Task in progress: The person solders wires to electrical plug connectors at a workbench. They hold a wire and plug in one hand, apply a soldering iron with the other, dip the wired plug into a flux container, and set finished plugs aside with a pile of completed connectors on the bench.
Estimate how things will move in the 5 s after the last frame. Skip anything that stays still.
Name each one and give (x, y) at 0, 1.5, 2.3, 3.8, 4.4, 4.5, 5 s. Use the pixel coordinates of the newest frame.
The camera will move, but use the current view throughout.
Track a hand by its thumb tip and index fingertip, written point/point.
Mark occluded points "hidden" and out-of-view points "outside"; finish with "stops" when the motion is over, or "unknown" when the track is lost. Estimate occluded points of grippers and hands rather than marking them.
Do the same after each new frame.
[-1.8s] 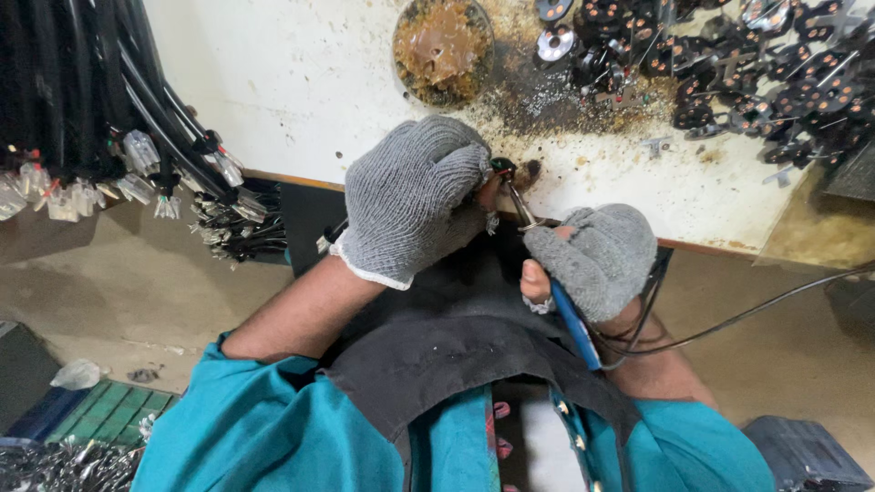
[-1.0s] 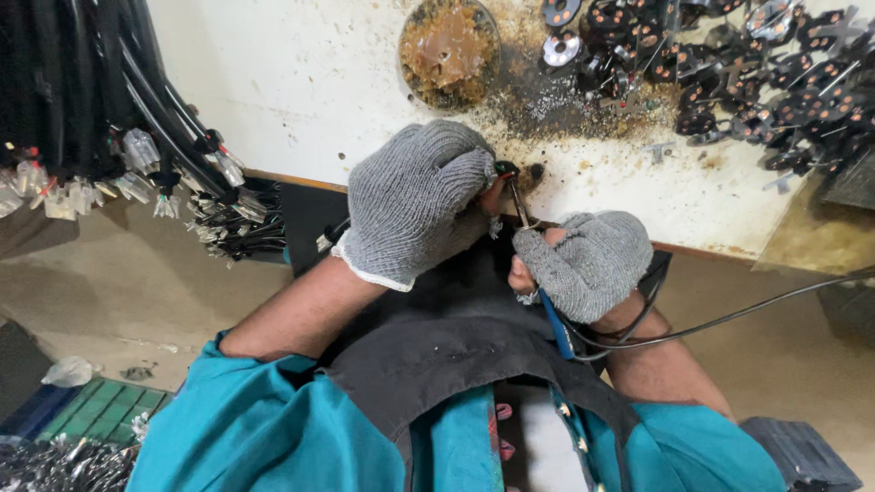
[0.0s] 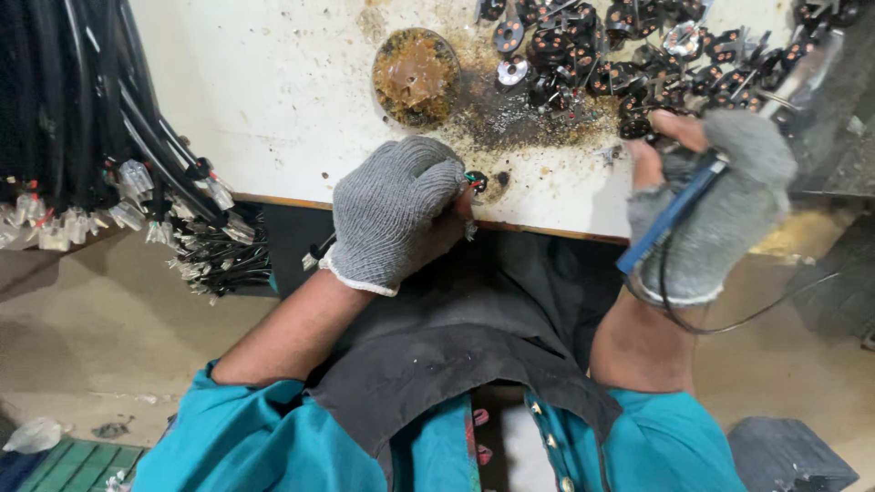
blue-handled soldering iron: (718, 161) (549, 207) (539, 227) (536, 201) (549, 209) (547, 209) (542, 201)
black cable with round connector: (462, 183) (456, 184) (466, 181) hidden outside stops
black cable with red and green wires: hidden hidden hidden hidden (139, 39) (135, 26) (162, 40)
round black plug connector: (637, 126) (501, 184) (499, 184) (519, 157) (496, 182) stops
left hand: (466, 197)/(452, 193) (462, 193)/(453, 188) (464, 185)/(456, 180) (619, 87)/outside (195, 114)/(117, 108) (204, 103)/(134, 76) (179, 86)/(140, 90)
right hand: (629, 152)/(709, 145) (519, 182)/(518, 169) (508, 209)/(519, 210) (506, 190)/(506, 190) (490, 195)/(510, 172) stops

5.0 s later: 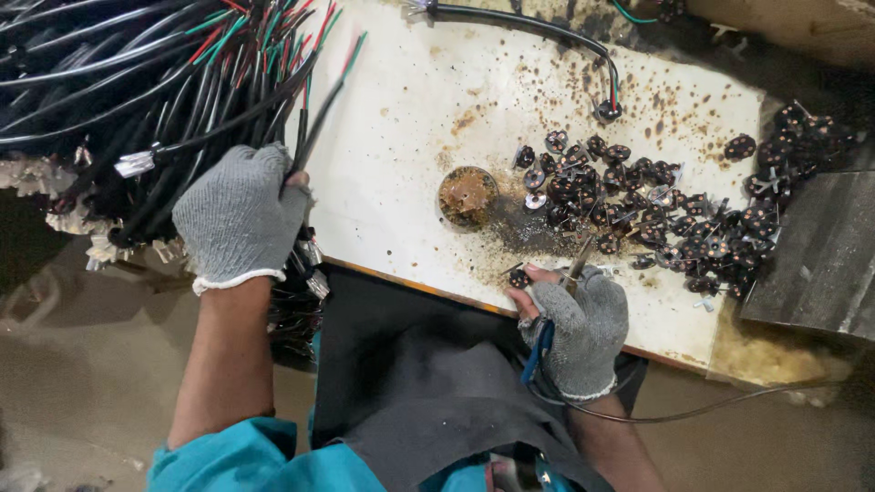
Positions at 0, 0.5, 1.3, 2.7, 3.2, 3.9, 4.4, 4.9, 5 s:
blue-handled soldering iron: (558, 303) (564, 309) (583, 363) (614, 330) (585, 319) (565, 354) (547, 375) (535, 382) (536, 380)
black cable with red and green wires: (304, 153) (408, 223) (493, 342) (418, 281) (395, 218) (480, 290) (487, 293) stops
left hand: (303, 181)/(279, 180) (406, 249)/(402, 245) (493, 355)/(487, 342) (450, 272)/(437, 272) (436, 218)/(412, 224) (483, 310)/(486, 292) (489, 313)/(481, 290) (494, 321)/(488, 288) (495, 319)/(488, 290)
right hand: (510, 293)/(533, 273) (513, 293)/(536, 273) (529, 340)/(517, 324) (545, 305)/(555, 307) (524, 301)/(541, 282) (534, 367)/(554, 319) (521, 361)/(526, 349) (512, 363)/(520, 389) (515, 357)/(519, 387)

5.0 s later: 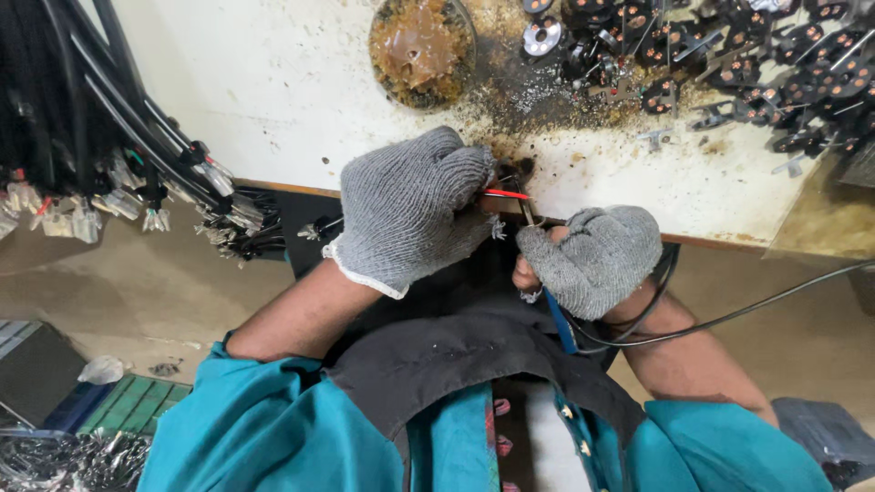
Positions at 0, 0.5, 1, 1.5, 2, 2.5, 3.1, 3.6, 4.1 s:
blue-handled soldering iron: (544, 267) (572, 275) (551, 272) (550, 269) (561, 255) (564, 261) (560, 260) (600, 259) (610, 260)
left hand: (490, 216)/(477, 181) (487, 211)/(476, 177) (496, 216)/(481, 184) (496, 211)/(483, 177) (491, 204)/(478, 176) (493, 204)/(481, 174) (494, 196)/(482, 172) stops
right hand: (519, 244)/(525, 276) (548, 257)/(551, 231) (520, 262)/(533, 268) (525, 251)/(543, 278) (524, 243)/(536, 228) (534, 238)/(538, 234) (525, 239)/(525, 234) (563, 210)/(572, 198) (580, 222)/(596, 209)

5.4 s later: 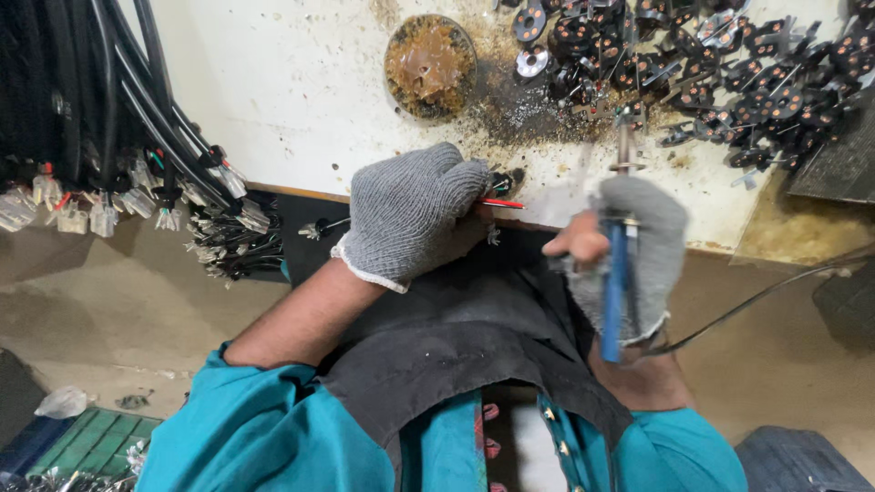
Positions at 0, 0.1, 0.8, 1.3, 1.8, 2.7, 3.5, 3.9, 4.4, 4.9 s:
blue-handled soldering iron: (618, 235) (595, 229) (611, 238) (609, 234) (586, 219) (592, 235) (606, 218) (591, 221) (597, 233) (537, 215)
black cable with red and green wires: (483, 200) (485, 200) (490, 222) (485, 235) (479, 227) (481, 222) (334, 100) (343, 87) (432, 229) (472, 193)
round black plug connector: (500, 183) (502, 183) (494, 188) (493, 170) (486, 169) (483, 149) outside outside (487, 182) (492, 190)
left hand: (484, 209)/(470, 194) (486, 211)/(475, 190) (504, 233)/(492, 205) (486, 252)/(476, 237) (468, 256)/(465, 232) (485, 237)/(470, 221) (379, 103)/(357, 105) (379, 88)/(362, 97) (459, 265)/(441, 256) (463, 224)/(458, 200)
right hand: (578, 225)/(610, 182) (548, 202)/(580, 171) (521, 236)/(530, 216) (525, 243)/(537, 231) (506, 230)/(524, 206) (509, 223)/(513, 220) (513, 216)/(544, 184) (538, 227)/(538, 207) (496, 232)/(528, 189) (501, 196)/(494, 186)

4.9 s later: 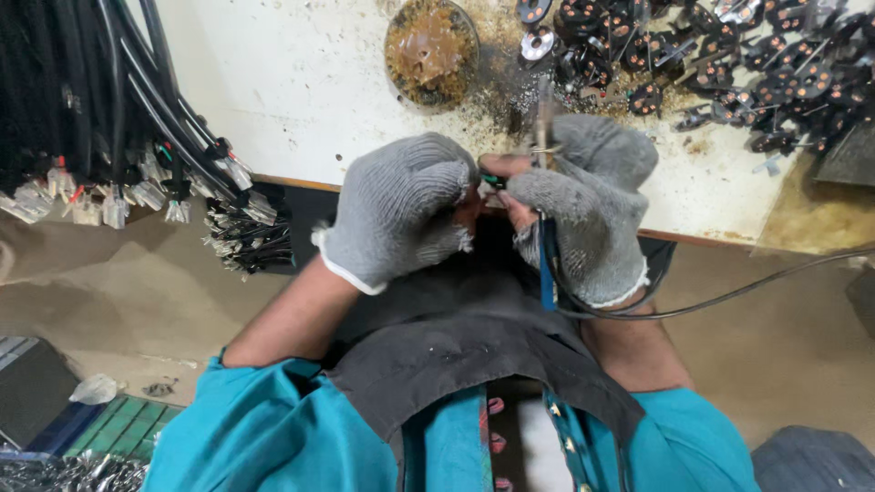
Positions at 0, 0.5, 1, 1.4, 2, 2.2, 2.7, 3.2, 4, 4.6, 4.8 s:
blue-handled soldering iron: (545, 205) (561, 192) (556, 199) (559, 265) (542, 267) (544, 268) (566, 267) (546, 269) (550, 267) (737, 144) (624, 221)
round black plug connector: hidden hidden hidden hidden hidden hidden hidden hidden hidden (642, 101) (559, 180)
left hand: (470, 215)/(464, 190) (473, 205)/(467, 180) (486, 181)/(470, 176) (484, 189)/(466, 178) (481, 203)/(472, 174) (485, 197)/(472, 172) (486, 191)/(474, 168) (484, 204)/(473, 176) (486, 193)/(479, 168) (481, 189)/(471, 175) (483, 191)/(472, 172)
right hand: (509, 186)/(501, 176) (497, 194)/(508, 159) (499, 207)/(508, 162) (523, 261)/(536, 233) (522, 251)/(540, 272) (521, 246)/(534, 249) (534, 246)/(539, 227) (520, 272)/(520, 260) (518, 263)/(522, 232) (672, 97)/(727, 87) (567, 189)/(580, 164)

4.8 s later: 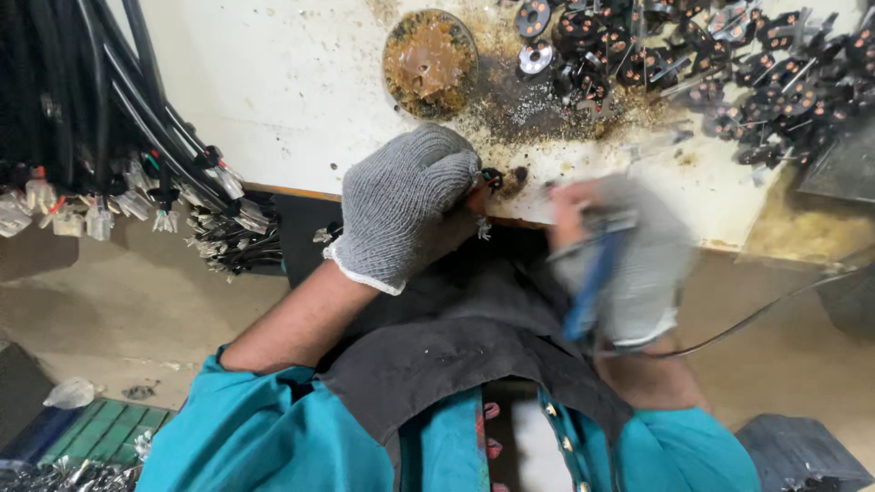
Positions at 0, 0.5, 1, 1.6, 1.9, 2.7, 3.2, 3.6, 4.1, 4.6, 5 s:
blue-handled soldering iron: (615, 230) (563, 204) (527, 219) (621, 232) (557, 219) (558, 207) (581, 198) (577, 203) (644, 260) (596, 245) (576, 260)
black cable with red and green wires: (477, 182) (478, 181) (477, 182) (477, 180) (456, 193) outside hidden hidden hidden hidden hidden
round black plug connector: (491, 178) (490, 180) (491, 178) (492, 179) (479, 181) outside outside hidden hidden hidden hidden
round black plug connector: (552, 189) (515, 176) (539, 149) (543, 151) (543, 151) (521, 169) (523, 163) (519, 169) (524, 159) stops
black cable with red and green wires: hidden hidden hidden hidden hidden hidden (123, 31) (130, 54) (467, 257) (488, 255) (483, 299)
left hand: (477, 198)/(466, 180) (480, 196)/(465, 182) (482, 196)/(468, 178) (472, 199)/(466, 179) (459, 208)/(461, 176) (512, 279)/(507, 273) (172, 99)/(83, 52) (147, 100)/(83, 78) (431, 289)/(434, 261) (471, 265)/(446, 261) (480, 302)/(460, 308)
right hand: (560, 197)/(573, 173) (527, 174)/(529, 164) (501, 206)/(532, 184) (540, 198)/(548, 172) (513, 195)/(509, 173) (544, 176)/(543, 156) (520, 178)/(538, 155) (522, 168)/(531, 163) (545, 238)/(553, 224) (509, 253)/(517, 245) (502, 306)/(505, 285)

